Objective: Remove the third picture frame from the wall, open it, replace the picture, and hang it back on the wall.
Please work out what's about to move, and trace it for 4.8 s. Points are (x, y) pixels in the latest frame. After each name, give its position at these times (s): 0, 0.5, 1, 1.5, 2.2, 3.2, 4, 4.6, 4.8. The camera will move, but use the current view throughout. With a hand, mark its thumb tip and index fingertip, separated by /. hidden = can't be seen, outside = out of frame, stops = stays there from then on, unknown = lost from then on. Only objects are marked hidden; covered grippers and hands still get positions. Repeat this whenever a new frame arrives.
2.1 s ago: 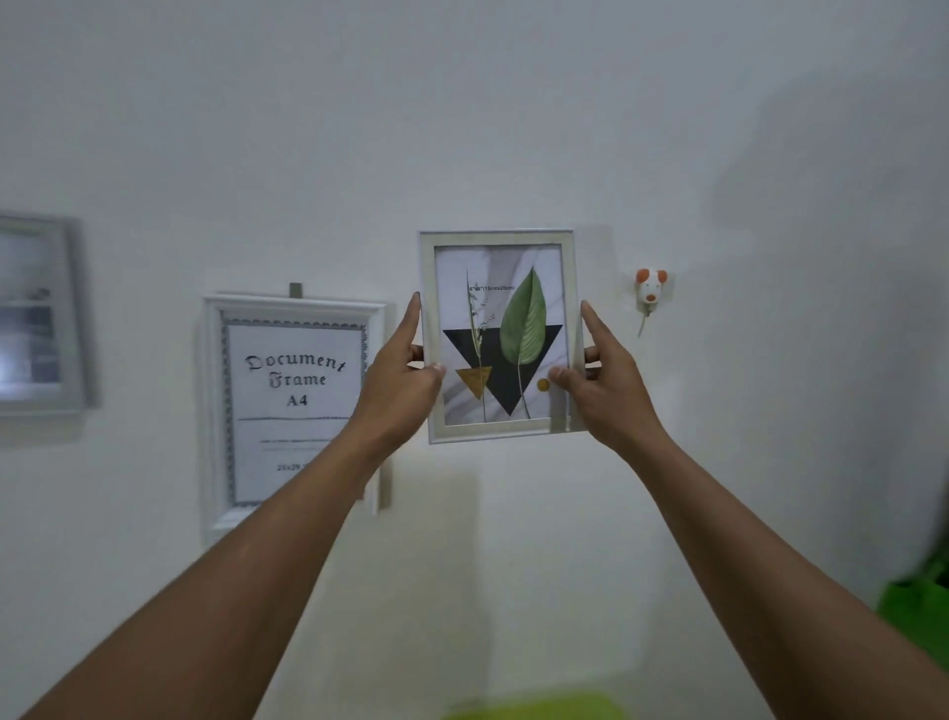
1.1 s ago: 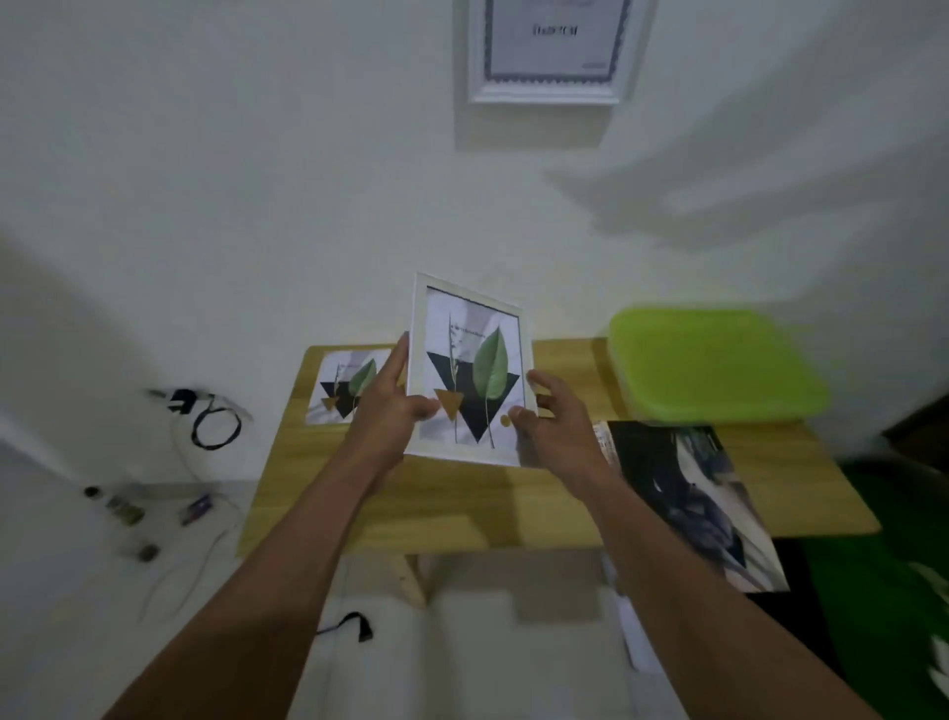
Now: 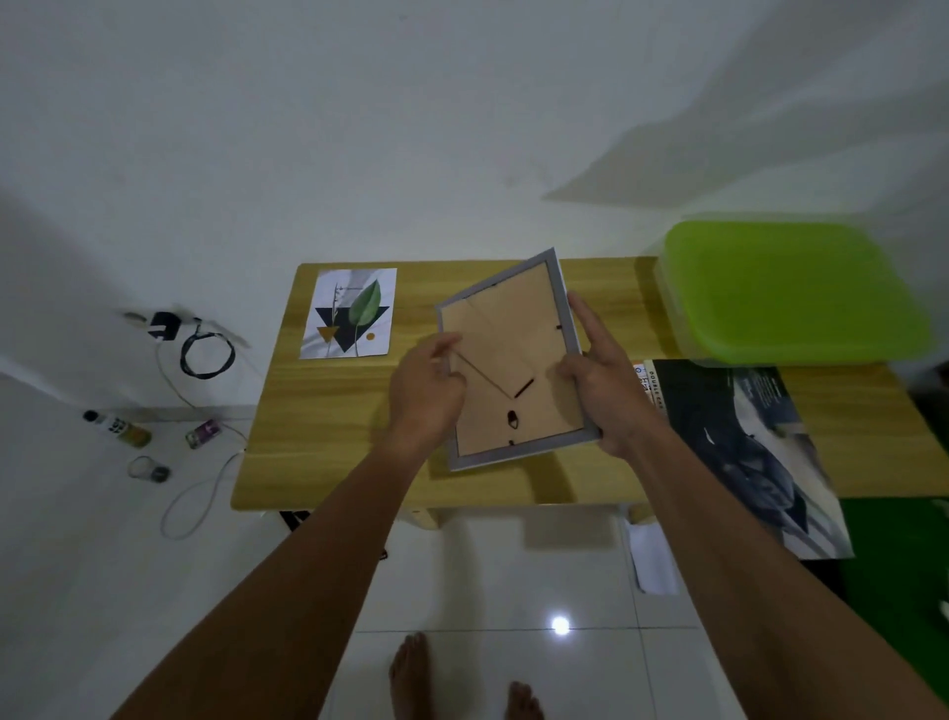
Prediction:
gray picture frame: (513, 364) (504, 386) stops
brown backing board with stand: (513, 364) (504, 386) stops
left hand: (458, 376)/(460, 332) (445, 401)/(440, 373) (445, 401)/(448, 384) (450, 406)/(441, 370) (451, 405)/(442, 368) (449, 410)/(448, 362) (451, 411)/(447, 360) (449, 418)/(444, 359) (450, 419)/(444, 360)
right hand: (562, 360)/(571, 289) (559, 393)/(553, 357) (552, 403)/(549, 383) (548, 373)/(549, 379) (552, 373)/(548, 378) (506, 335)/(505, 328) (505, 329)/(504, 331) (471, 412)/(458, 392) (471, 412)/(451, 390)

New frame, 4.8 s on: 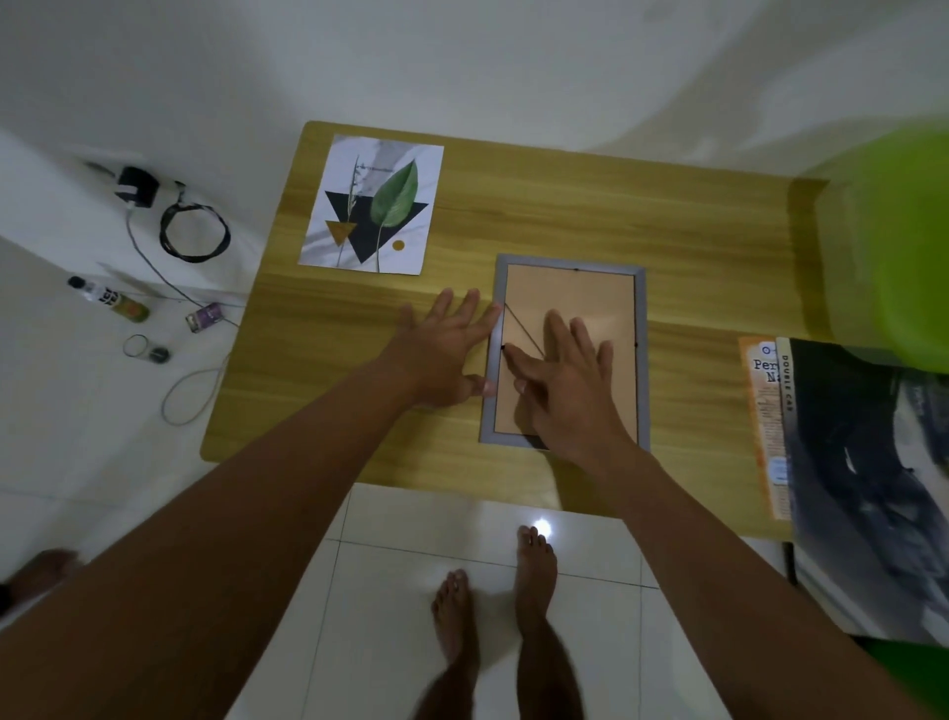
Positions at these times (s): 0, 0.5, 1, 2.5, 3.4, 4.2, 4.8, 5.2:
left hand: (496, 383)/(498, 298) (494, 383)/(498, 296) (496, 383)/(501, 296) (493, 387)/(490, 295) (497, 401)/(501, 298) (497, 399)/(501, 296) (497, 414)/(495, 296) (497, 416)/(489, 296)
right hand: (526, 378)/(503, 343) (526, 377)/(501, 343) (519, 362)/(502, 346) (503, 335)/(506, 316) (569, 452)/(558, 432) (567, 449)/(558, 445) (562, 371)/(590, 379) (554, 362)/(586, 356)

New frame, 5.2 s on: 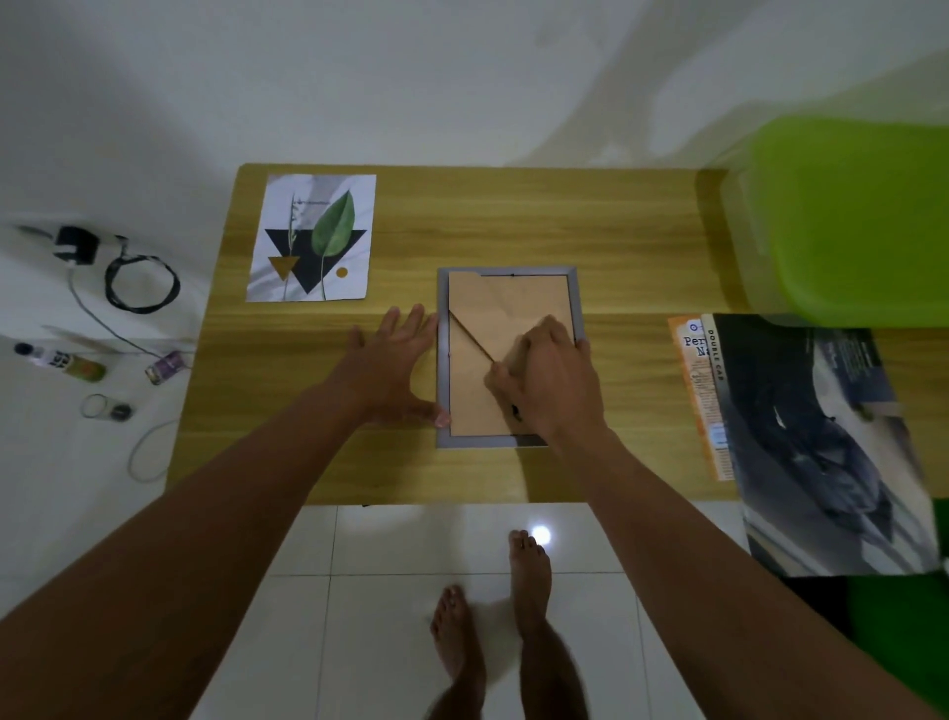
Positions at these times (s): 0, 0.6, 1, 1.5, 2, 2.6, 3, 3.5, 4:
brown backing board with stand: (513, 353) (512, 352) (522, 360) (608, 277) (633, 257) stops
leaf and triangle art print: hidden hidden hidden (506, 354) (506, 354) (506, 354) (504, 354) (496, 354) (492, 334)
left hand: (454, 421)/(434, 309) (454, 420)/(440, 306) (453, 422)/(438, 310) (458, 410)/(436, 305) (447, 414)/(428, 304) (457, 407)/(436, 303) (460, 404)/(443, 306) (474, 370)/(444, 305) (460, 307)/(455, 284)
right hand: (499, 363)/(529, 354) (499, 358)/(533, 347) (515, 363)/(541, 344) (602, 274)/(628, 267) (628, 265)/(644, 259) (596, 278)/(628, 237) (513, 390)/(543, 319) (517, 380)/(536, 316) (509, 368)/(534, 311)

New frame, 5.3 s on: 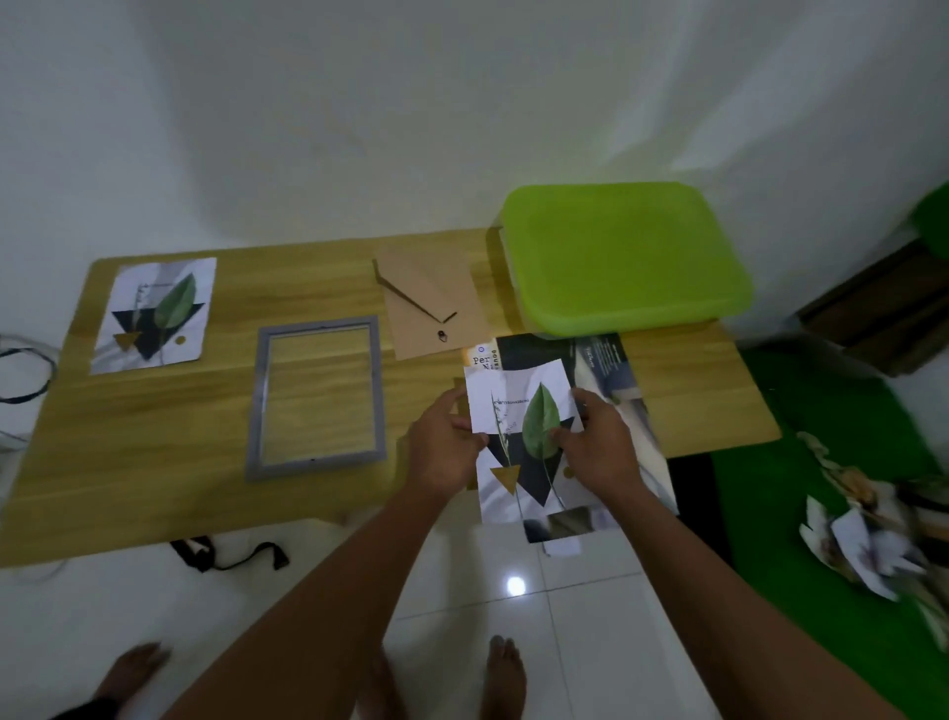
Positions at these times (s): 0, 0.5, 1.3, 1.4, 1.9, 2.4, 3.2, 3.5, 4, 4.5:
leaf and triangle art print: (528, 441) (547, 418) (575, 410) stops
leaf and triangle art print: (156, 313) (156, 313) (156, 313) (156, 313) (156, 314) (156, 322) (115, 329) (149, 315) (237, 356) (319, 409)
left hand: (486, 439)/(473, 386) (519, 422)/(510, 397) (373, 388)/(341, 356) (296, 382)/(267, 358) (104, 352)/(87, 337) (108, 352)/(80, 329) (61, 318)/(68, 297) (76, 325)/(85, 296) (169, 360)/(163, 330) (263, 408)/(250, 379)
right hand: (556, 432)/(555, 404) (582, 431)/(587, 387) (442, 377)/(452, 339) (378, 366)/(388, 330) (175, 346)/(191, 312) (157, 345)/(170, 313) (58, 286)/(55, 320) (122, 299)/(115, 294) (250, 336)/(237, 327) (342, 398)/(353, 376)

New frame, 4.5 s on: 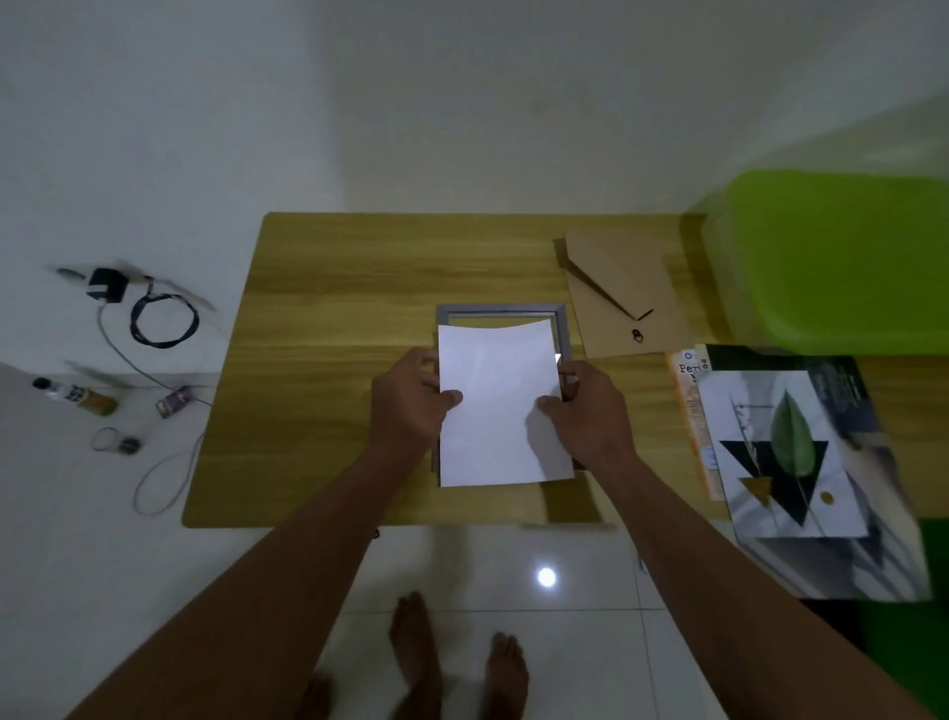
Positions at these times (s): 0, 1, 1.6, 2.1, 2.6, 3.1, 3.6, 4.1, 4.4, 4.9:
brown backing board with stand: (624, 292) (624, 292) (624, 292) (624, 292) (614, 288) (618, 287) (592, 279) (513, 380) stops
leaf and triangle art print: (503, 402) (506, 381) (507, 378) (507, 382) (507, 382) (507, 382) (507, 382) hidden hidden hidden
left hand: (458, 396)/(443, 362) (488, 422)/(459, 370) (489, 435)/(462, 367) (438, 409)/(440, 362) (443, 408)/(440, 356) (444, 410)/(439, 357) (445, 407)/(439, 350) stops
right hand: (541, 396)/(550, 372) (522, 407)/(537, 361) (520, 424)/(535, 364) (587, 331)/(610, 299) (614, 295)/(622, 297) (606, 287)/(631, 284) (578, 275)/(609, 267) (498, 373)/(526, 370) (494, 375)/(522, 369) (483, 386)/(515, 369)

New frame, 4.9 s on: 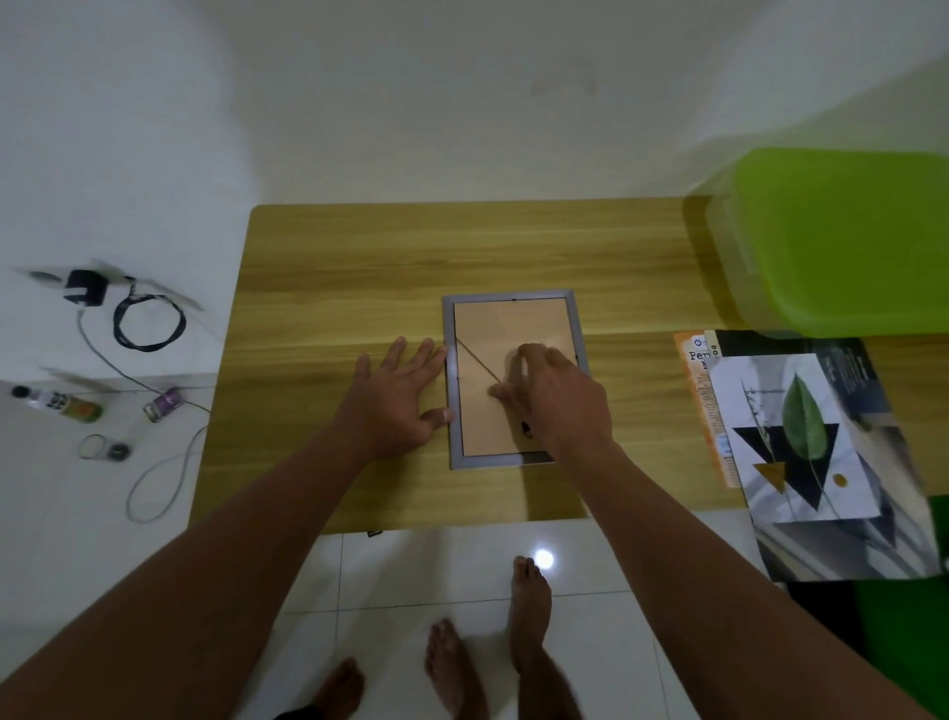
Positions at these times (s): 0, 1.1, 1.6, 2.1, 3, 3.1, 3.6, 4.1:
left hand: (454, 406)/(444, 339) (465, 427)/(448, 338) (465, 433)/(449, 340) stops
right hand: (494, 382)/(526, 362) (510, 448)/(520, 360) (513, 448)/(520, 370) (510, 449)/(520, 371) (458, 369)/(490, 334) (459, 367)/(488, 332) (463, 366)/(487, 348) (512, 335)/(520, 293)

